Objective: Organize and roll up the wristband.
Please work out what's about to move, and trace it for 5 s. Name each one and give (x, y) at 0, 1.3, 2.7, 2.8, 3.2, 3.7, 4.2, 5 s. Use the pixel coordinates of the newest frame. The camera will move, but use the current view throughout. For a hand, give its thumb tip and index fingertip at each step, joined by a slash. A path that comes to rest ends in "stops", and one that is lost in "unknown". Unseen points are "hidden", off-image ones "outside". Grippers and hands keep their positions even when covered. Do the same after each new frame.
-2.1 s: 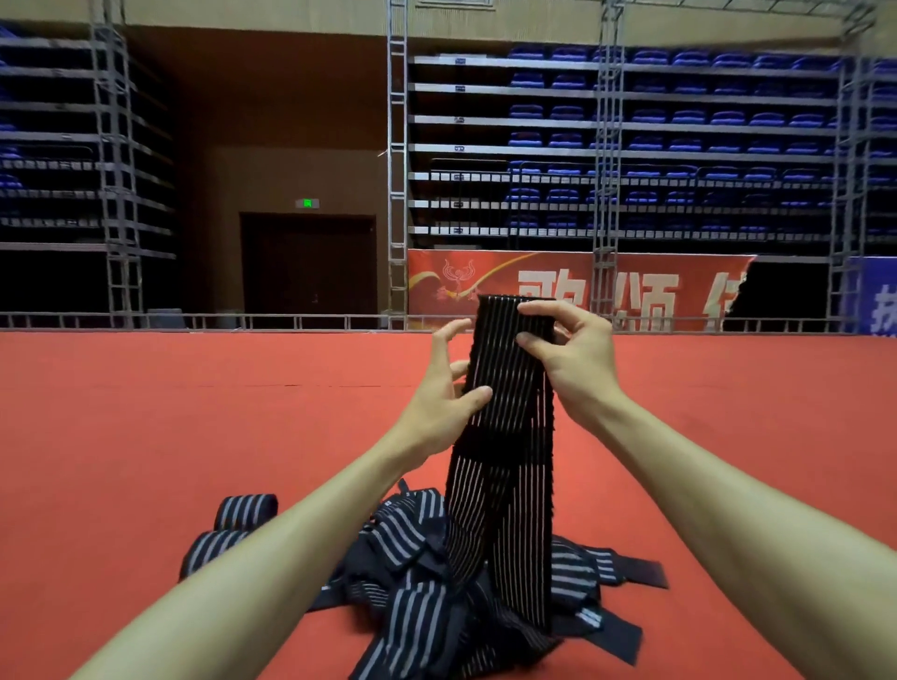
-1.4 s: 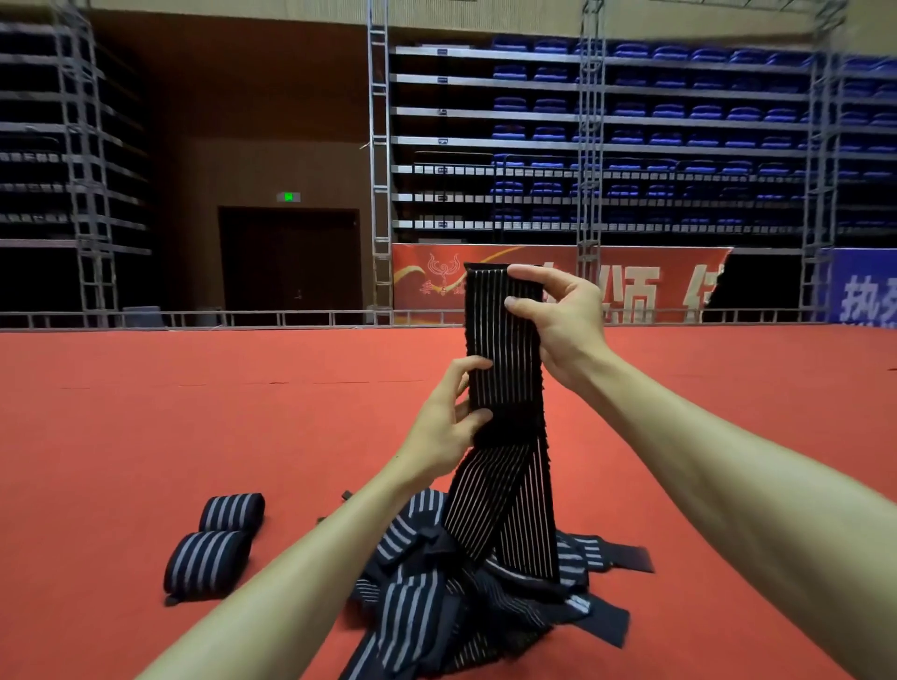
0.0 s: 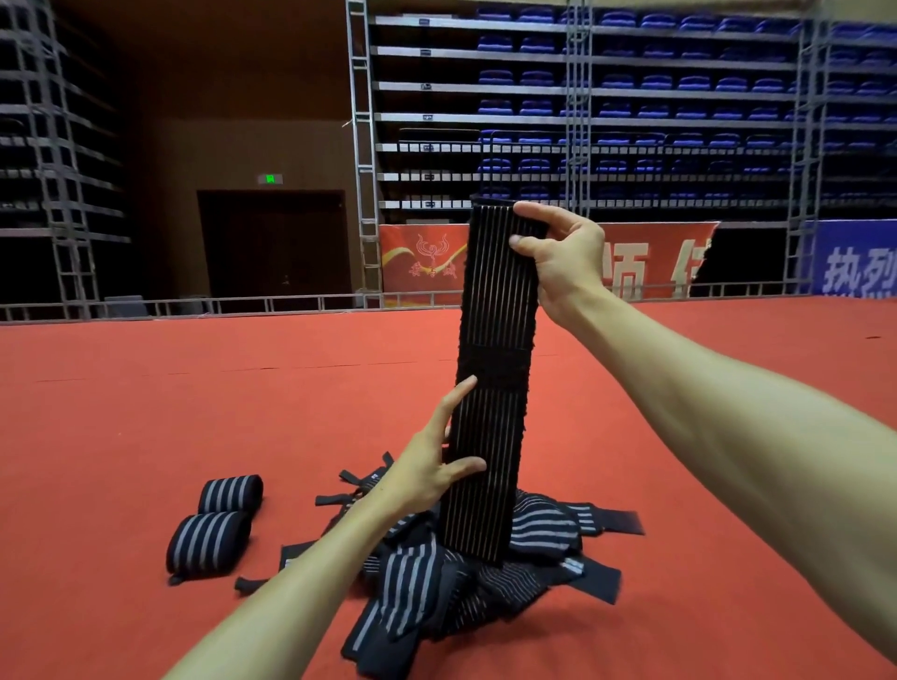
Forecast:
black pinstriped wristband pair: (493, 376) (493, 538) (473, 517) (469, 506) (464, 490) (462, 476) stops
left hand: (487, 459)/(480, 376) (479, 670)/(492, 605) (438, 431)/(447, 429) (436, 428)/(445, 424) (435, 421)/(441, 416) (442, 415)/(445, 404) (439, 419)/(444, 409) (449, 427)/(453, 411)
right hand: (507, 245)/(511, 211) (494, 388)/(490, 359) (467, 436)/(468, 423) (463, 431)/(464, 421) (459, 422)/(460, 417) (461, 416)/(463, 404) (460, 410)/(459, 407) (452, 420)/(454, 409)

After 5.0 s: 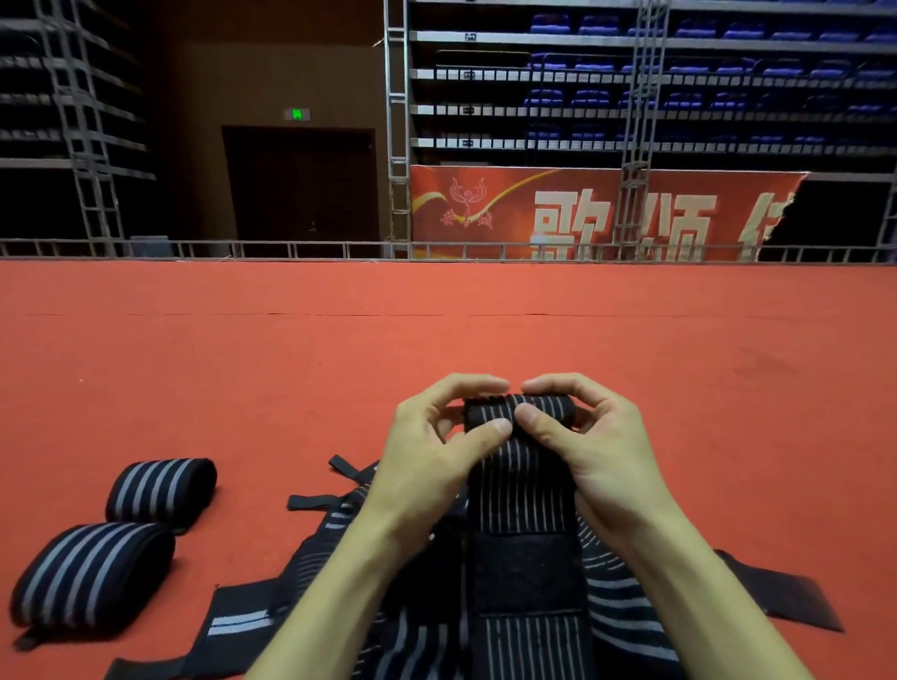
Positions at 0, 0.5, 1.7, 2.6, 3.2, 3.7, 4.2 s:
black pinstriped wristband pair: (523, 526) (510, 514) (519, 505) (512, 487) (513, 479) (512, 470) (510, 470)
left hand: (507, 426)/(514, 395) (483, 411)/(498, 389) (503, 411)/(507, 379) (502, 374)/(502, 367) (497, 390)/(489, 343) (485, 381)/(492, 351) (501, 375)/(503, 359)
right hand: (514, 415)/(518, 392) (521, 395)/(506, 388) (511, 397)/(510, 376) (512, 401)/(517, 368) (513, 396)/(516, 358) (513, 380)/(516, 346) (522, 400)/(524, 360)

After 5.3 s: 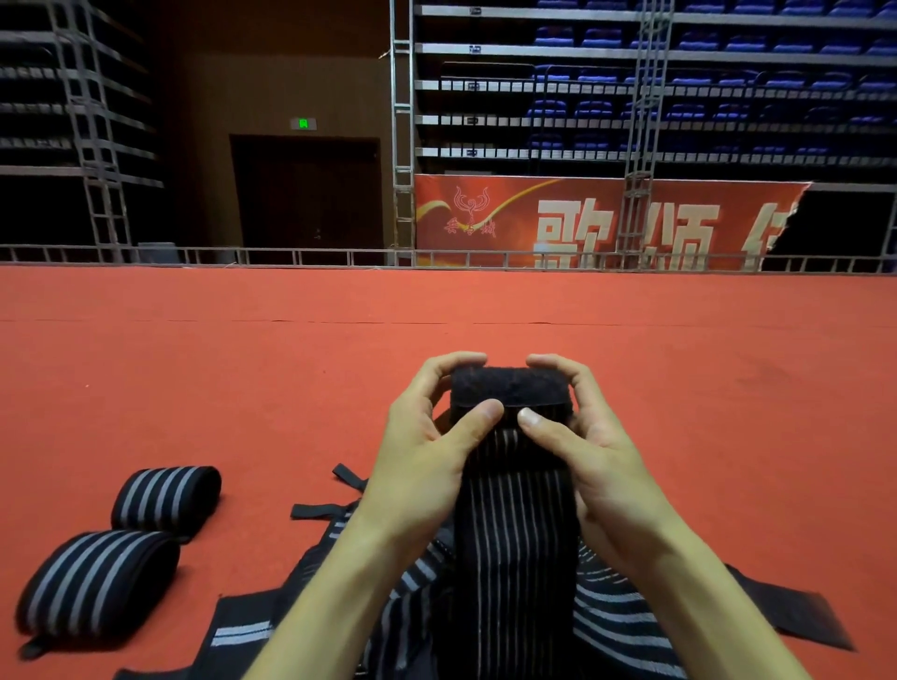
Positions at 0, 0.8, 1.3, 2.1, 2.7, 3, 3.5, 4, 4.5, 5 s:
black pinstriped wristband pair: (514, 477) (513, 461) (526, 461) (517, 463) (513, 451) (516, 442) (523, 438) (524, 437) (530, 432) (523, 418)
left hand: (495, 401)/(493, 360) (497, 419)/(497, 375) (515, 392)/(514, 379) (502, 378)/(508, 384) (503, 435)/(508, 378) (513, 388)/(502, 352) (522, 429)/(514, 375) (508, 426)/(514, 379) (518, 406)/(512, 376) (497, 399)/(495, 378)
right hand: (518, 421)/(520, 363) (520, 409)/(522, 357) (526, 410)/(527, 378) (523, 416)/(518, 378) (507, 400)/(518, 374) (521, 415)/(527, 364) (520, 397)/(533, 384) (517, 416)/(531, 376) (518, 420)/(529, 385) (513, 424)/(534, 395)

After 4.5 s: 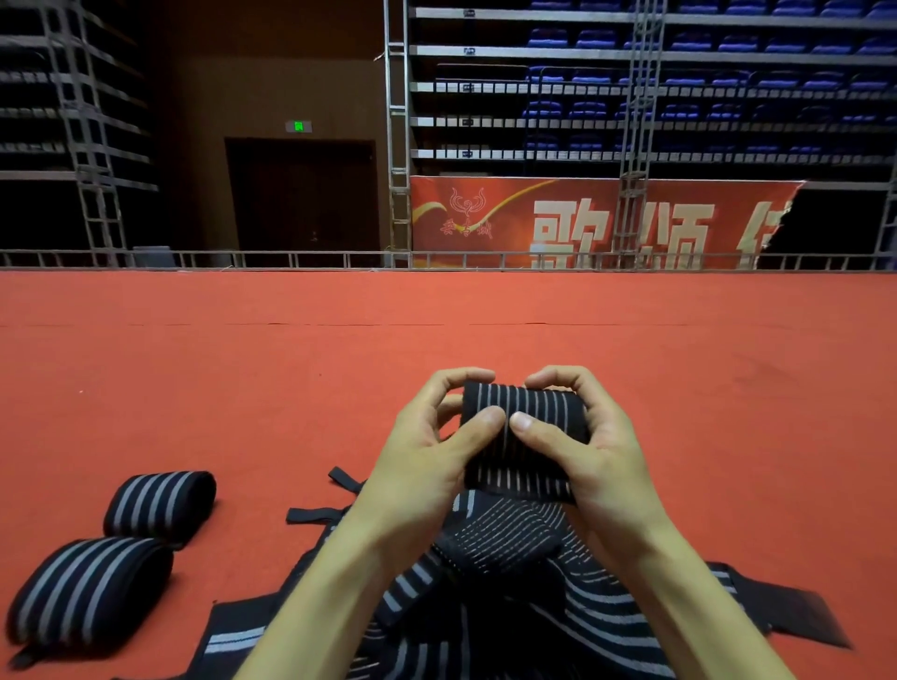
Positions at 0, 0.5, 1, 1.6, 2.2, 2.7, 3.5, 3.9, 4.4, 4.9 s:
black pinstriped wristband pair: (523, 435) (516, 421) (509, 431) (506, 439) (400, 524) outside outside outside stops
left hand: (511, 408)/(505, 378) (490, 402)/(489, 380) (487, 417)/(480, 399) (488, 433)/(493, 407) (393, 529)/(400, 489) outside outside (142, 646)/(160, 618) (484, 518)/(477, 515) (512, 523)/(505, 495)
right hand: (511, 422)/(523, 387) (507, 427)/(528, 397) (512, 436)/(524, 402) (512, 436)/(533, 436) (417, 528)/(426, 498) outside/(22, 678) outside (173, 652)/(203, 607) (556, 534)/(565, 514) (541, 538)/(544, 517)

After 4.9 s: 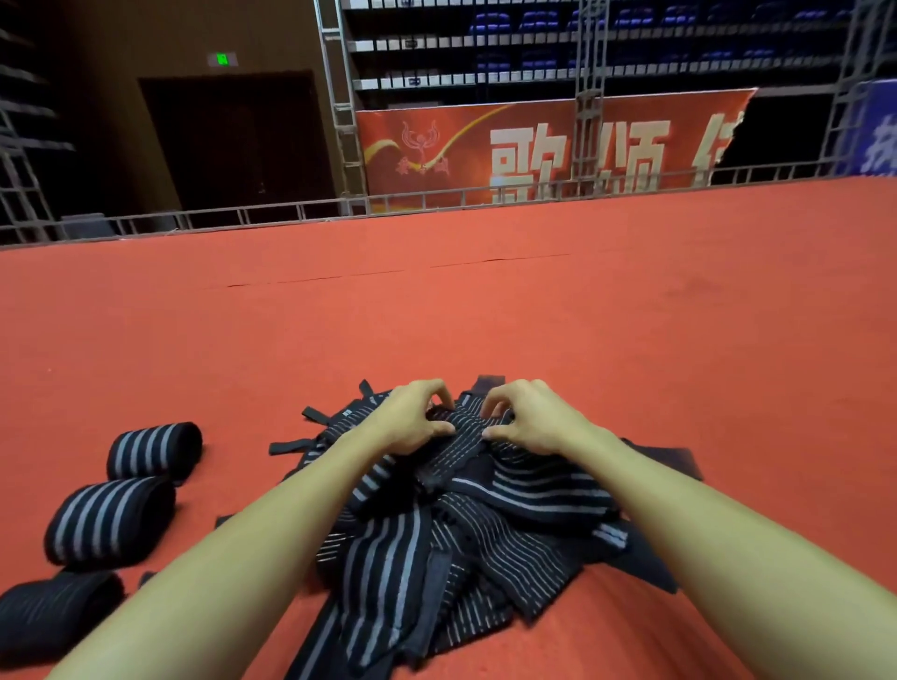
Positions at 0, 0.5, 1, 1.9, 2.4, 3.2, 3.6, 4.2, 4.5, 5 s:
black pinstriped wristband: (460, 442) (370, 472) (300, 496) (435, 466) (494, 565) outside outside (562, 583) (609, 500) (736, 401)
left hand: (456, 425)/(450, 406) (361, 462)/(396, 429) (280, 485)/(337, 433) unknown
right hand: (479, 433)/(482, 418) (415, 458)/(419, 432) (353, 471)/(367, 433) (531, 438)/(523, 418) (623, 565)/(619, 548) (485, 606)/(475, 574) (467, 528)/(454, 517) (526, 400)/(514, 355) (555, 345)/(551, 247) (762, 132)/outside

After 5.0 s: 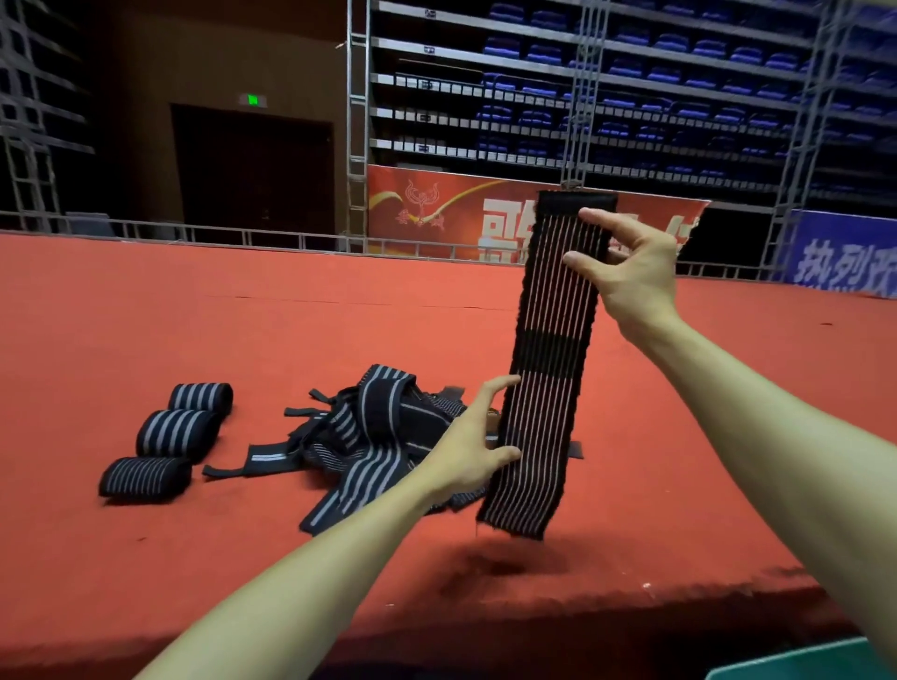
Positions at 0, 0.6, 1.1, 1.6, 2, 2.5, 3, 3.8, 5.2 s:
black pinstriped wristband: (548, 356) (566, 466) (562, 485) (561, 488) (562, 488) (558, 478) (530, 423) (516, 406) (521, 381)
black pinstriped wristband: (463, 486) (463, 486) (463, 486) (464, 485) (457, 472) (463, 432) (488, 397) (477, 371) (502, 325)
left hand: (513, 445)/(521, 375) (522, 533)/(524, 489) (453, 507)/(448, 478) (460, 501)/(450, 480) (454, 471)/(454, 474) (449, 392)/(451, 400) (499, 348)/(504, 348) (466, 318)/(466, 312) (473, 243)/(484, 246)
right hand: (559, 252)/(578, 207) (573, 387)/(582, 354) (561, 411)/(567, 376) (551, 419)/(555, 387) (551, 420)/(552, 387) (544, 407)/(547, 376) (502, 342)/(518, 305) (513, 306)/(517, 281) (529, 257)/(520, 250)

